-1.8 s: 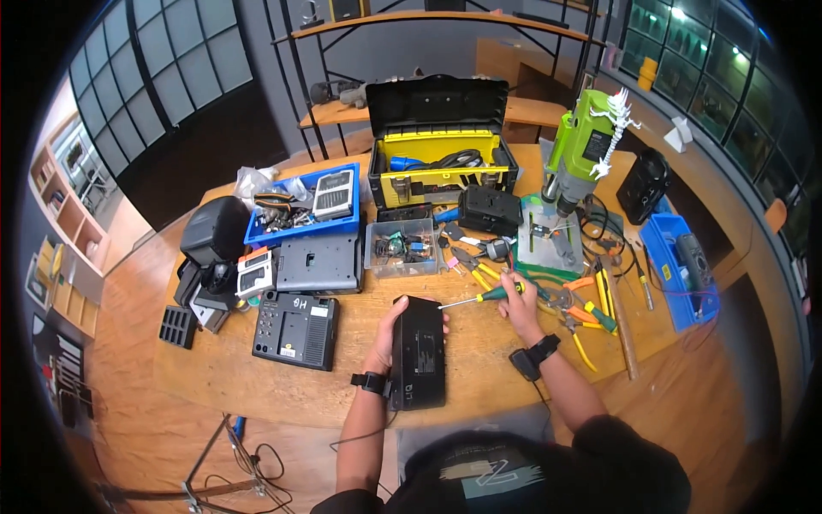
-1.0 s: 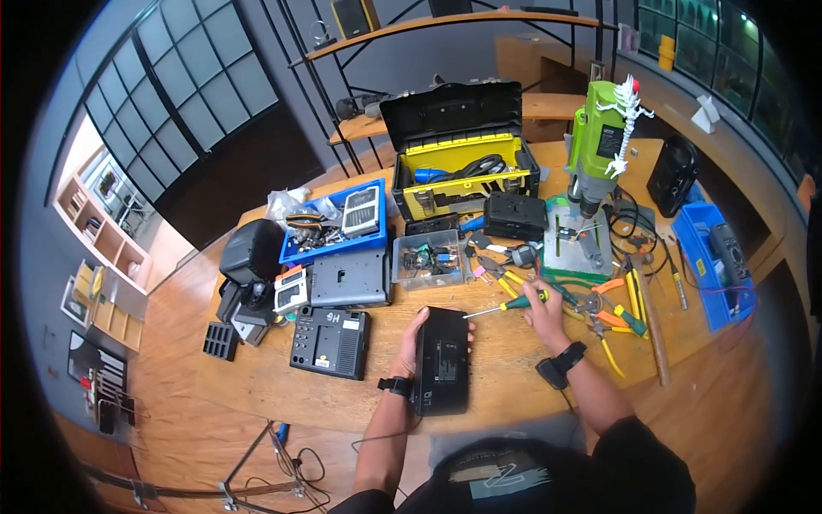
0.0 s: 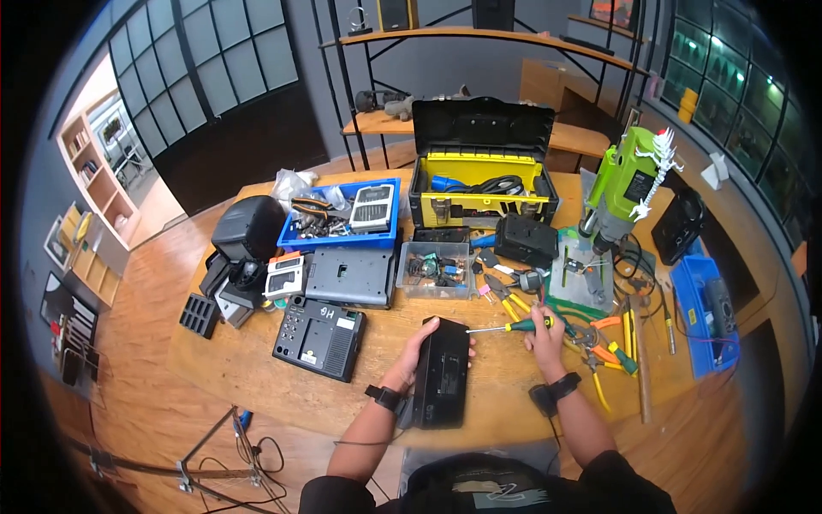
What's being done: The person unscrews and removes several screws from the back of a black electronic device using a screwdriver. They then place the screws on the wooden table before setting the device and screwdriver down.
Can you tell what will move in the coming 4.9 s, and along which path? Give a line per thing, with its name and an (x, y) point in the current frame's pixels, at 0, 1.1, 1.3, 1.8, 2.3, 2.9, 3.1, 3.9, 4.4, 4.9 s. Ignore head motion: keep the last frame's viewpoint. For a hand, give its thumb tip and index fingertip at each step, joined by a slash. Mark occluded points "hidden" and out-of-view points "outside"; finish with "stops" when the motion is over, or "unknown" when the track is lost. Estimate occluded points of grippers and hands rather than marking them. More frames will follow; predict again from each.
right hand: (533, 307)/(530, 322) (526, 307)/(525, 315) (524, 307)/(524, 312) (525, 315)/(527, 320) (524, 317)/(529, 321) (522, 327)/(529, 318) stops

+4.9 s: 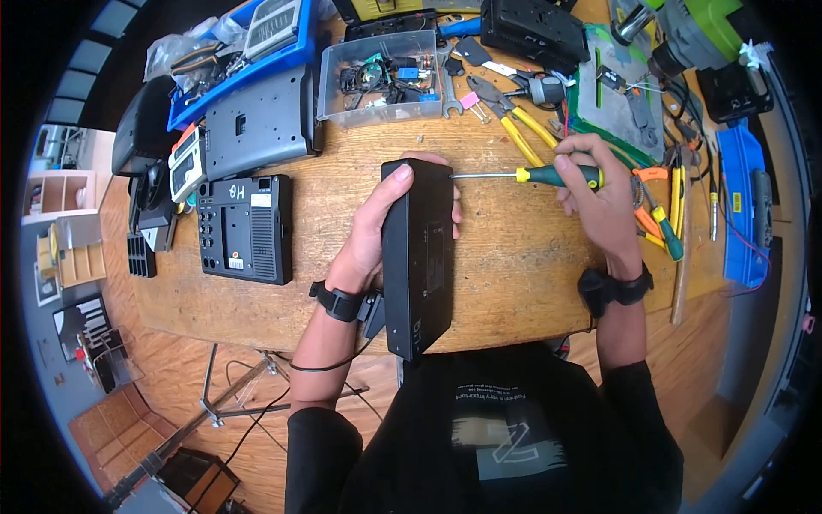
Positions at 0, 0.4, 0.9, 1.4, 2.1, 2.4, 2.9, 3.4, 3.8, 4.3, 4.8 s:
green and yellow screwdriver: (528, 175) (529, 176) (531, 176) (530, 173) (532, 170) (531, 172) (529, 190) (516, 154) (485, 153) (482, 149) (479, 148)
small black screw: hidden hidden hidden hidden hidden hidden (446, 184) (404, 218) (399, 218) hidden hidden
right hand: (549, 174)/(559, 151) (550, 169)/(565, 142) (550, 173)/(561, 147) (550, 173)/(562, 148) (554, 171)/(560, 155) (555, 171)/(560, 152) (540, 204)/(541, 178) (483, 186)/(496, 182) (458, 185)/(462, 178) (459, 179)/(462, 177) (461, 179)/(465, 183)

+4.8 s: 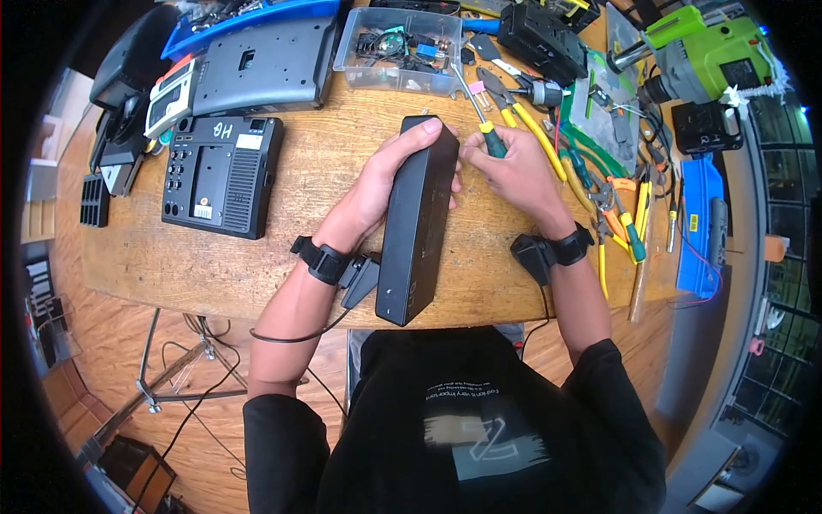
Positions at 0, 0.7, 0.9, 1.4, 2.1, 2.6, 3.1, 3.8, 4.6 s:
green and yellow screwdriver: (487, 128) (522, 155) (536, 144) (564, 127) (537, 151) (529, 141) stops
left hand: (430, 120)/(459, 138) (427, 116)/(457, 137) (425, 115)/(458, 137) (422, 112)/(458, 136) (416, 107)/(457, 135) stops
right hand: (465, 154)/(466, 159) (507, 170)/(514, 172) (524, 162)/(526, 158) (577, 160)/(575, 128) (567, 146)/(562, 145) (559, 134)/(555, 136) (559, 125)/(555, 130) (565, 137)/(574, 118) (567, 144)/(571, 124)

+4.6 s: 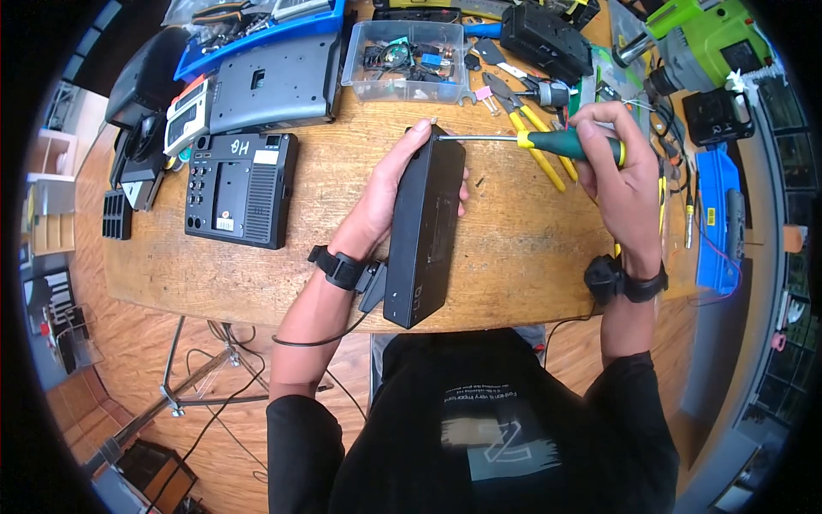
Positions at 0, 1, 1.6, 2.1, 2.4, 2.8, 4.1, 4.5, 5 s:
green and yellow screwdriver: (530, 140) (534, 142) (538, 144) (537, 149) (541, 143) (541, 147) (516, 132) (500, 126) (494, 120)
left hand: (417, 120)/(460, 145) (417, 120)/(463, 144) (418, 120)/(464, 144) (420, 119)/(464, 146) (420, 120)/(464, 146) (421, 120)/(465, 150) (456, 158)/(467, 157) (460, 163)/(468, 161) (459, 166)/(467, 164)
right hand: (569, 145)/(573, 124) (577, 142)/(577, 124) (577, 147)/(583, 121) (574, 151)/(576, 138) (577, 140)/(576, 134) (577, 148)/(576, 141) (479, 153)/(487, 150) (465, 146)/(470, 144) (467, 145)/(475, 147)

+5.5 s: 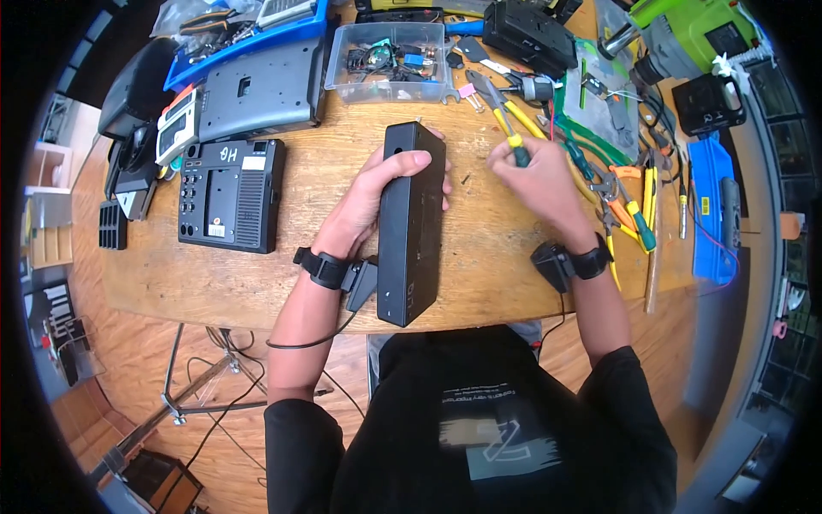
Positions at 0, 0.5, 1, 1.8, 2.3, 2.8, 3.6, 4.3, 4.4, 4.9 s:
green and yellow screwdriver: (515, 141) (522, 154) (529, 213) (511, 216) (509, 220) (506, 214) (509, 215) (509, 222) (511, 224) (514, 216)
left hand: (426, 152)/(441, 144) (403, 146)/(438, 137) (395, 140)/(435, 134) stops
right hand: (492, 158)/(497, 163) (512, 179)/(512, 162) (545, 235)/(540, 206) (530, 229)/(527, 206) (530, 238)/(527, 210) (530, 211)/(537, 181) (529, 223)/(539, 186) (527, 231)/(533, 193) stops

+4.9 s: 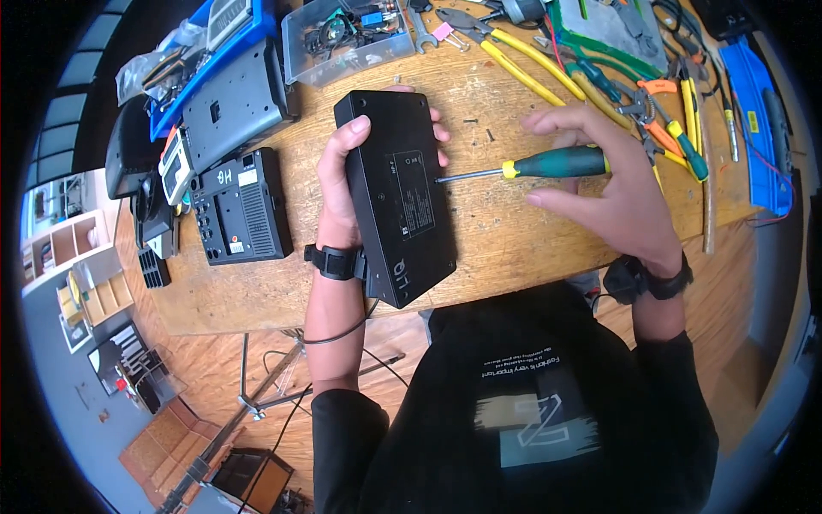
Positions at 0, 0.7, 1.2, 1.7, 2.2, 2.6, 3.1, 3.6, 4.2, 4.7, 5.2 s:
green and yellow screwdriver: (518, 168) (523, 172) (525, 182) (474, 161) (467, 157) (469, 155) (532, 111) (540, 111) (516, 197) (492, 191) (488, 191)
small black screw: (438, 180) (443, 179) (440, 175) hidden hidden hidden (493, 134) (496, 140) stops
left hand: (356, 117)/(417, 95) (356, 117)/(418, 94) (357, 116)/(418, 94) (363, 114)/(412, 93) (363, 106)/(415, 103) (359, 102)/(421, 111) (359, 103)/(416, 106) (356, 103)/(416, 107) (357, 105)/(417, 111) (362, 109)/(417, 104) (366, 108)/(417, 114)
right hand: (540, 180)/(539, 133) (544, 178)/(541, 140) (543, 198)/(545, 174) (452, 191)/(470, 176) (450, 185)/(454, 174) (450, 183)/(457, 174) (502, 141)/(510, 143) (520, 137)/(526, 133) (532, 209)/(522, 195) (506, 193)/(502, 198) (502, 187)/(508, 213)

